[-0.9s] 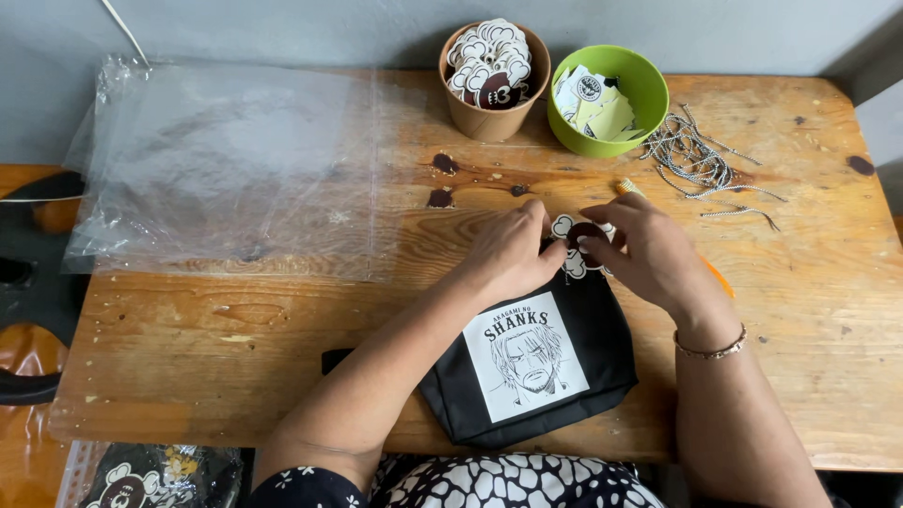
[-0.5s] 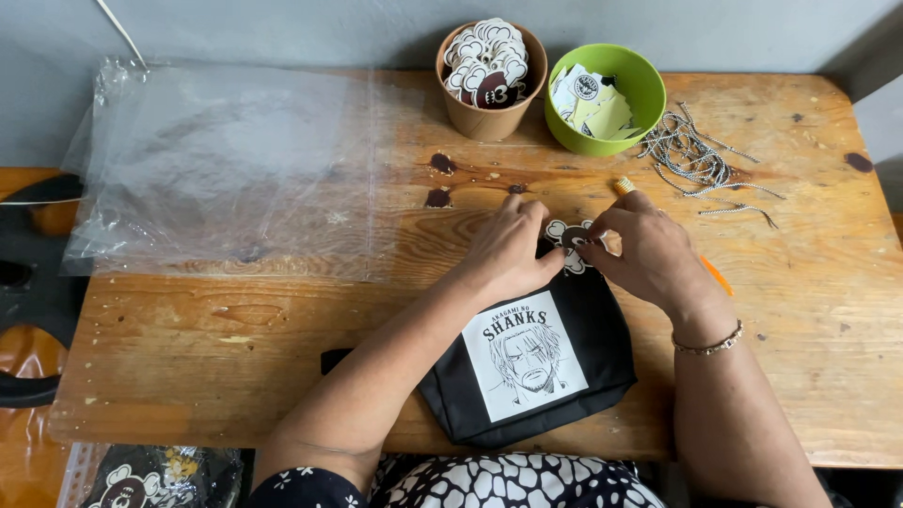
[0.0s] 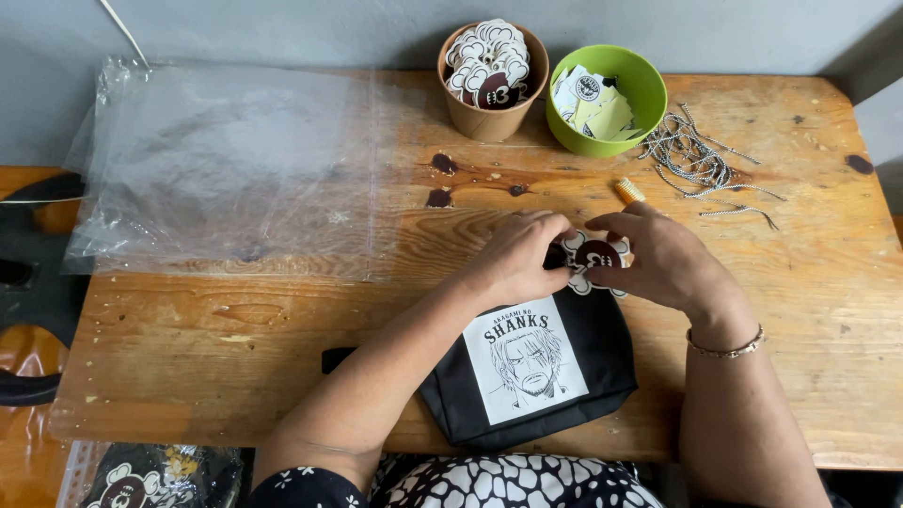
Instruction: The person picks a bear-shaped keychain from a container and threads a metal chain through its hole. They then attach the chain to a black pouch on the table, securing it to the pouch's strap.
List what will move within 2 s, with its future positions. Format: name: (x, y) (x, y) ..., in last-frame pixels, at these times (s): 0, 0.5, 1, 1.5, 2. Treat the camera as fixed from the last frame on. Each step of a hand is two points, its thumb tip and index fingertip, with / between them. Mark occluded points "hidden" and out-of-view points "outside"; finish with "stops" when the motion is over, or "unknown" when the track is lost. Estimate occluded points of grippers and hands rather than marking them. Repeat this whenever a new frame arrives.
brown and white skull-and-crossbones keychain tag: (597, 261) (587, 298) (585, 302) stops
left hand: (567, 271)/(572, 238) (565, 272)/(572, 251) (561, 283)/(560, 267) (552, 297)/(557, 277) (510, 297)/(527, 261)
right hand: (586, 275)/(589, 229) (591, 267)/(613, 259) (589, 274)/(600, 257) (596, 269)/(608, 248) (630, 267)/(629, 277)

